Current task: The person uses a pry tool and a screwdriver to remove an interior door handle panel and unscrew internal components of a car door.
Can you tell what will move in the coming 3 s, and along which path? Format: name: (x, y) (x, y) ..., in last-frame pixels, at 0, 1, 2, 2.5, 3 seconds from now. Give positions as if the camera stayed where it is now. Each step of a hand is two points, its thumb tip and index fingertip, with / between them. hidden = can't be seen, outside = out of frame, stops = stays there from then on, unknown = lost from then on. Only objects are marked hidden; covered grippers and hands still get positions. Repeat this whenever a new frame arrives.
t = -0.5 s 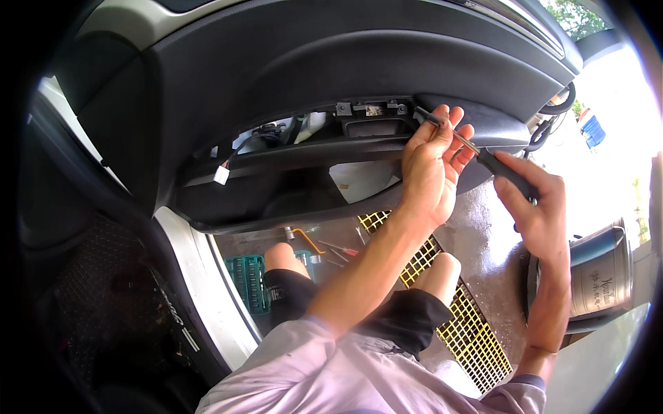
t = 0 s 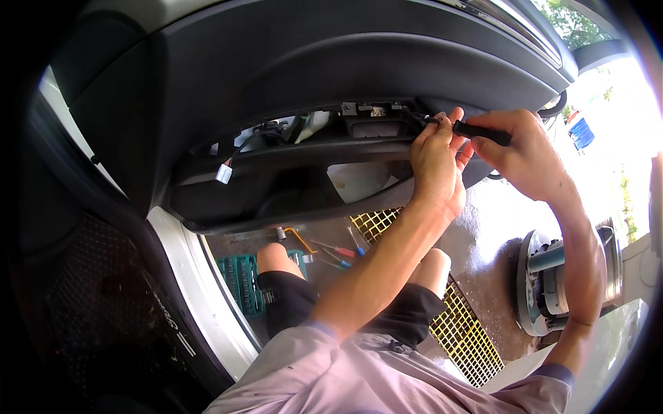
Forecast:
black three-way socket wrench: (497, 136) (495, 120) (485, 115) (495, 114) (502, 118)
left hand: (443, 115)/(451, 111) (455, 135)/(454, 121) (430, 110)/(427, 109) (434, 109)/(428, 108) (432, 114)/(427, 115)
right hand: (486, 144)/(473, 131) (467, 99)/(467, 109) (489, 116)/(471, 104) (475, 110)/(476, 115) (500, 128)/(469, 109)

